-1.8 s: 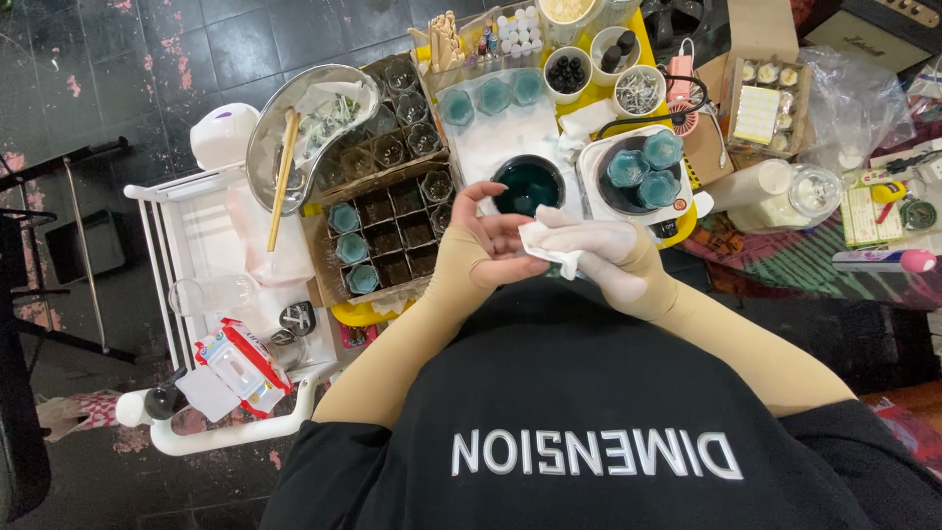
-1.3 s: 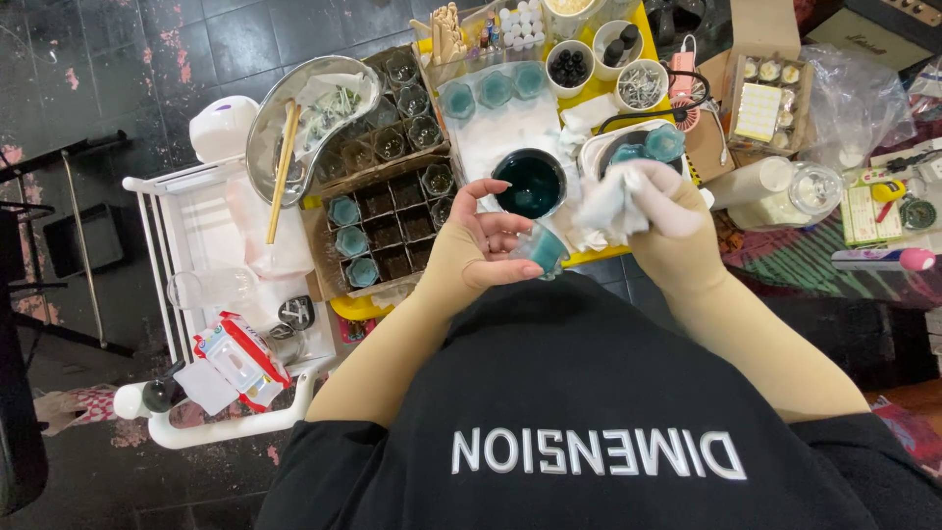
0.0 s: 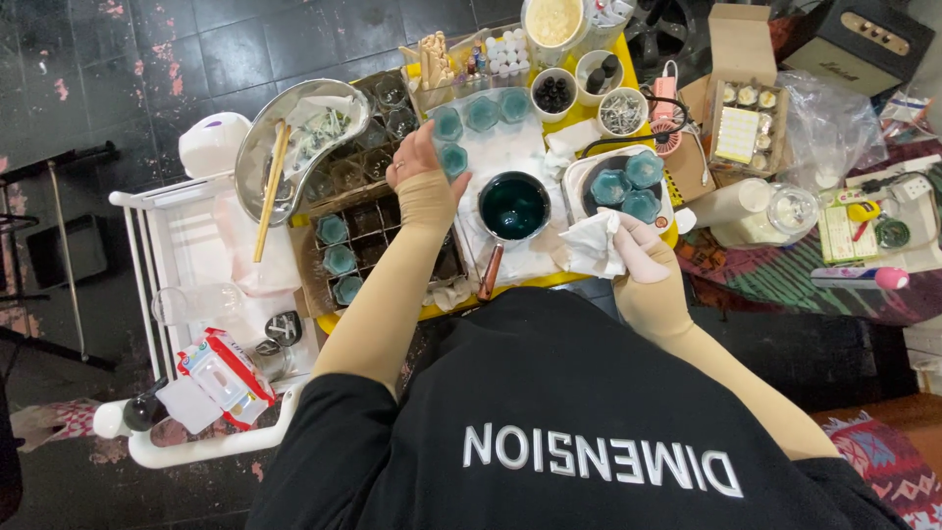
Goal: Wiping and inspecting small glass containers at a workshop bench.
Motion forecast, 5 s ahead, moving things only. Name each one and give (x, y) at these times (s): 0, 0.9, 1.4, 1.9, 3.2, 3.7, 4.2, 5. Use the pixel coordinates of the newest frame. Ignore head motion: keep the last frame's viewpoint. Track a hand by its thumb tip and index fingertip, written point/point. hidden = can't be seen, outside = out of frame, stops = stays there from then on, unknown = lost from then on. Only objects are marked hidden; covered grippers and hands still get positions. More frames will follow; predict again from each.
teal hexagonal glass jar: (333, 230) (333, 230) (337, 233) (327, 238) (512, 225) (507, 216) (485, 208) (490, 214)
crumpled white wipe: (592, 240) (521, 264) (541, 272) (553, 267) (547, 280) (540, 284) (537, 286) (527, 287)
left hand: (468, 182)/(430, 124) (367, 262)/(324, 243) (349, 245)/(317, 237) (343, 245)/(309, 237) (510, 245)/(498, 214) (510, 238)/(493, 209) (470, 212)/(467, 202) (485, 226)/(471, 213)
right hand: (621, 233)/(596, 218) (532, 249)/(513, 245) (556, 263)/(538, 254) (572, 258)/(551, 251) (547, 256)/(527, 223) (542, 255)/(529, 215) (535, 272)/(534, 212) (521, 271)/(534, 197)

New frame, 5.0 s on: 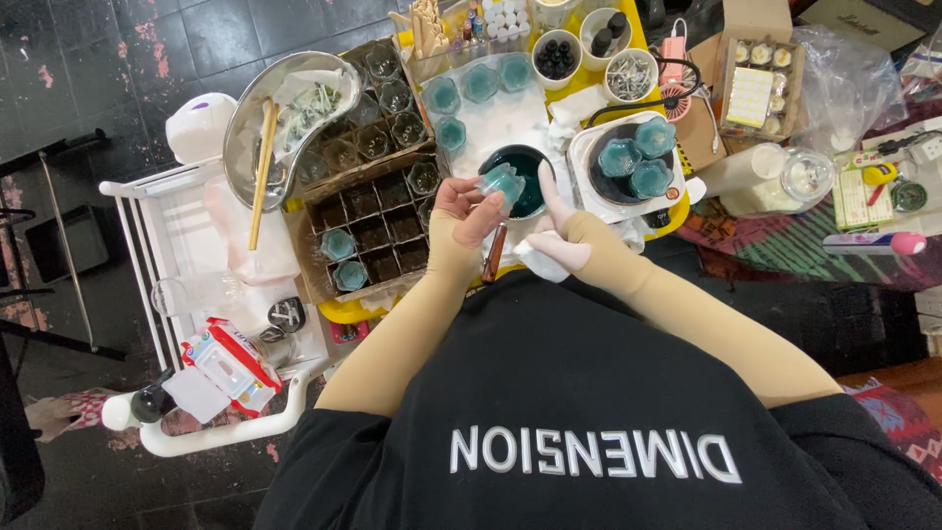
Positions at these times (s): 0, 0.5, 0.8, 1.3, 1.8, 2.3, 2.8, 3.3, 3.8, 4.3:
teal hexagonal glass jar: (500, 185) (501, 189) (500, 190) (476, 206) (507, 209) (506, 204) (494, 219) (511, 224) stops
crumpled white wipe: (540, 259) (535, 262) (553, 266) (554, 222) (556, 174) (526, 201) (545, 233) (505, 203) (514, 189) (541, 206)
left hand: (495, 198)/(480, 185) (499, 200)/(482, 191) (480, 189)/(477, 188) (449, 194)/(482, 188) (499, 223)/(489, 200) (514, 230)/(494, 204) (472, 218)/(479, 201) (509, 237)/(495, 209) (516, 245)/(496, 216) (515, 242)/(497, 211)
right hand: (535, 243)/(546, 166) (532, 241)/(527, 174) (546, 240)/(523, 205) (547, 245)/(542, 195) (559, 188)/(561, 136) (531, 221)/(522, 185) (556, 260)/(534, 247) (526, 209)/(505, 187) (528, 217)/(511, 220) (540, 228)/(544, 236)

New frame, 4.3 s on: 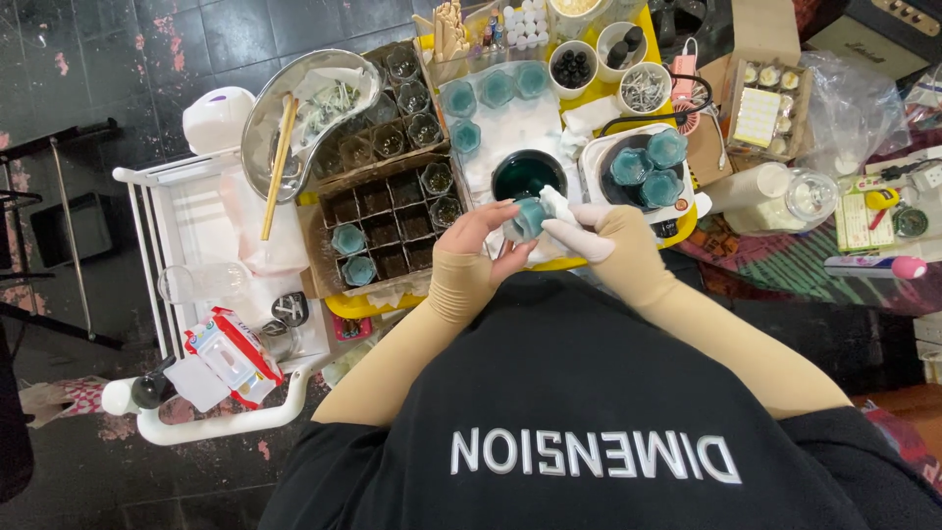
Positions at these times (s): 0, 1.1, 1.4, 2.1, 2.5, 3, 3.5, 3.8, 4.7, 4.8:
teal hexagonal glass jar: (527, 219) (533, 235) (530, 240) (546, 235) (492, 160) (503, 118) stops
teal hexagonal glass jar: (349, 238) (349, 238) (349, 238) (349, 238) (349, 238) (349, 238) (347, 243) (347, 245) (353, 237) (389, 228)
crumpled white wipe: (556, 208) (563, 221) (570, 225) (546, 213) (578, 196) (608, 224) (589, 229) (545, 240) (556, 241) (559, 240)
left hand: (529, 242)/(512, 210) (507, 223)/(537, 220) (506, 231)/(527, 212) (550, 243)/(544, 217) (505, 181)/(476, 129) (513, 140)/(479, 95) (418, 191)/(392, 183) (366, 256)/(334, 241) (357, 239)/(326, 222) (376, 228)/(371, 203)
right hand: (554, 229)/(557, 238) (579, 245)/(564, 220) (597, 248)/(573, 233) (560, 225)/(543, 208) (577, 208)/(569, 194) (616, 230)/(609, 232) (589, 230)/(576, 229) (544, 240)/(538, 244) (562, 241)/(560, 249) (563, 238)/(551, 229)

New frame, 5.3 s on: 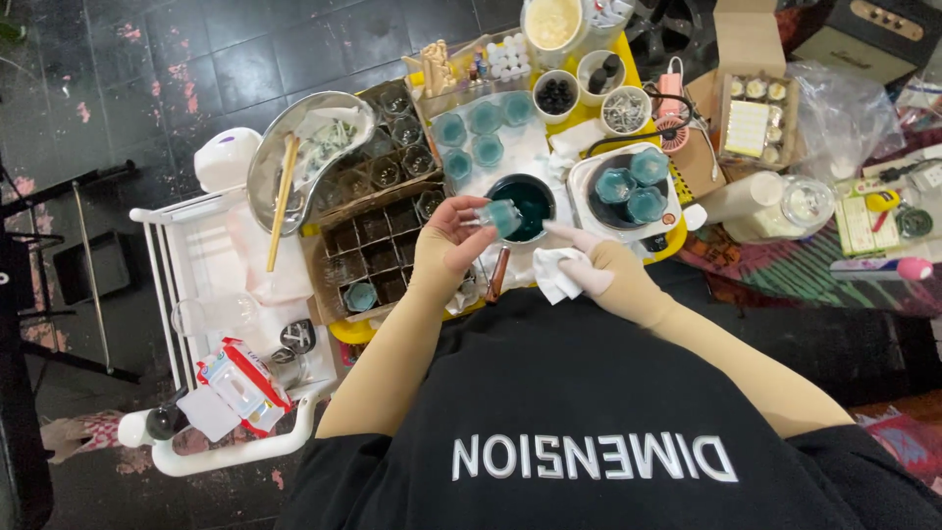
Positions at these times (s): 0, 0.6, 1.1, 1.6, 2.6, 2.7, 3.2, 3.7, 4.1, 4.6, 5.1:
teal hexagonal glass jar: (499, 218) (509, 218) (505, 220) (512, 224) (484, 221) (480, 224) (503, 227) (497, 218) (502, 222) (512, 233) (497, 222)
crumpled white wipe: (556, 272) (536, 257) (537, 259) (534, 256) (559, 260) (557, 266) (562, 230) (557, 264) (552, 268) (552, 262) (572, 261)
left hand: (491, 231)/(486, 204) (513, 234)/(501, 208) (508, 238)/(498, 211) (513, 244)/(506, 215) (463, 217)/(476, 201) (458, 219)/(477, 199) (490, 248)/(485, 216) (502, 248)/(491, 221) (508, 249)/(498, 230) (516, 257)/(507, 232) (505, 250)/(491, 223)
right hand: (564, 265)/(542, 227) (531, 258)/(531, 196) (536, 259)/(531, 196) (535, 255)/(530, 201) (567, 253)/(549, 208) (561, 258)/(541, 207) (566, 224)/(555, 210) (568, 255)/(535, 225) (565, 253)/(526, 220) (560, 249)/(538, 227) (582, 249)/(550, 215)

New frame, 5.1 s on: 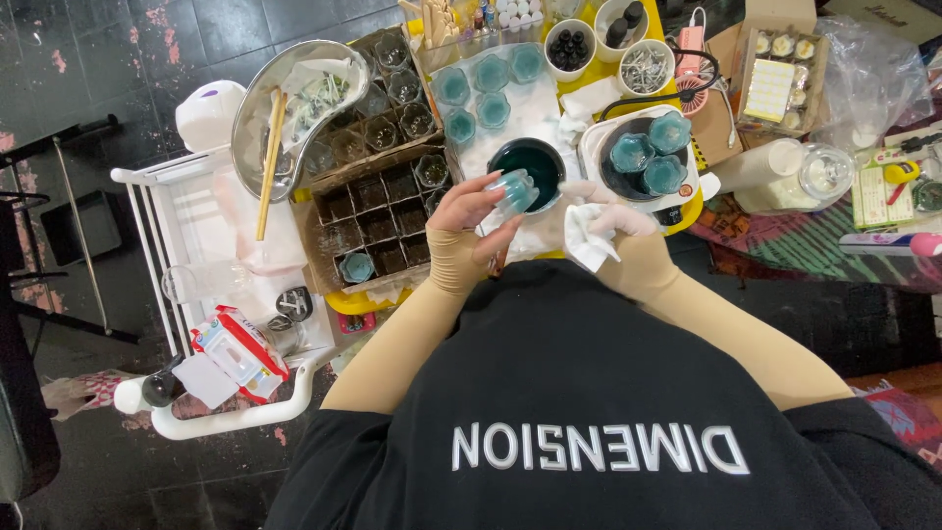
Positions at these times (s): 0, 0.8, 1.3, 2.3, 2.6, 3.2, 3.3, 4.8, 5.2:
teal hexagonal glass jar: (514, 193) (497, 179) (518, 203) (533, 215) (537, 221) (527, 214) (527, 212) (494, 174) (494, 181)
crumpled white wipe: (589, 236) (575, 242) (584, 264) (581, 266) (580, 260) (595, 257) (595, 256) (571, 248) (585, 234)
left hand: (518, 223)/(504, 194) (495, 190)/(484, 170) (520, 232)/(506, 210) (534, 242)/(530, 220) (534, 251)/(534, 224) (534, 243)/(522, 216) (535, 243)/(523, 217) (497, 184)/(482, 168) (486, 185)/(480, 166)
right hand: (600, 222)/(567, 186) (585, 247)/(565, 206) (589, 260)/(550, 203) (587, 251)/(552, 203) (587, 246)/(559, 207) (610, 243)/(567, 194) (610, 244)/(565, 193) (565, 243)/(563, 186) (589, 224)/(575, 189)

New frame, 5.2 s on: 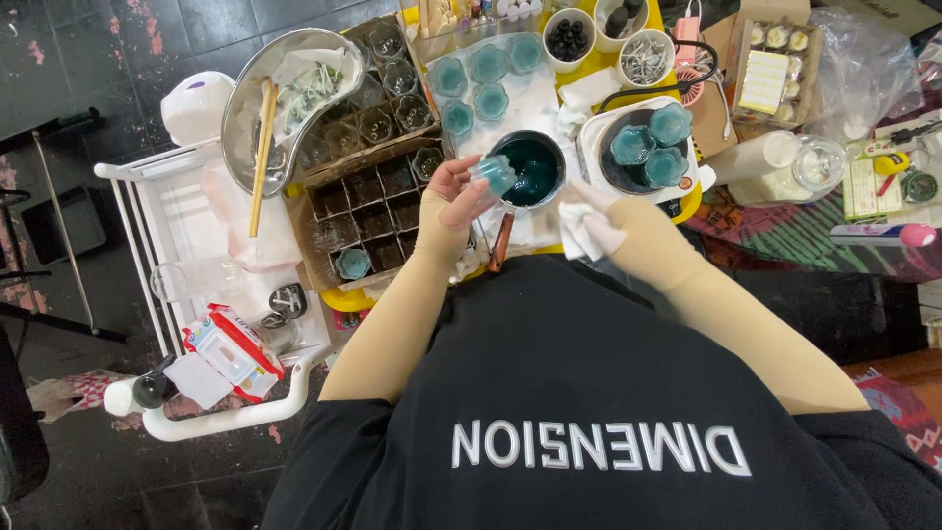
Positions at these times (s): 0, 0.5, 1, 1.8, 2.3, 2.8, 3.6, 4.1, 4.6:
teal hexagonal glass jar: (492, 177) (507, 204) (531, 218) (522, 223) (493, 205) (516, 193) (522, 196) (517, 205) (528, 216)
crumpled white wipe: (584, 231) (521, 193) (533, 190) (551, 240) (502, 227) (530, 232) (547, 196) (570, 187) (529, 206)
left hand: (484, 181)/(478, 161) (492, 201)/(503, 178) (516, 233)/(511, 199) (497, 215)/(516, 202) (486, 193)/(519, 175) (484, 184)/(510, 164) (489, 192)/(516, 171) (487, 194)/(510, 176) (511, 208)/(523, 190)
right hand: (588, 221)/(574, 185) (559, 218)/(526, 174) (541, 180)/(529, 179) (549, 219)/(538, 207) (525, 239)/(515, 183) (571, 223)/(554, 214) (544, 224)/(552, 214) (590, 200)/(581, 190) (547, 219)/(542, 202)

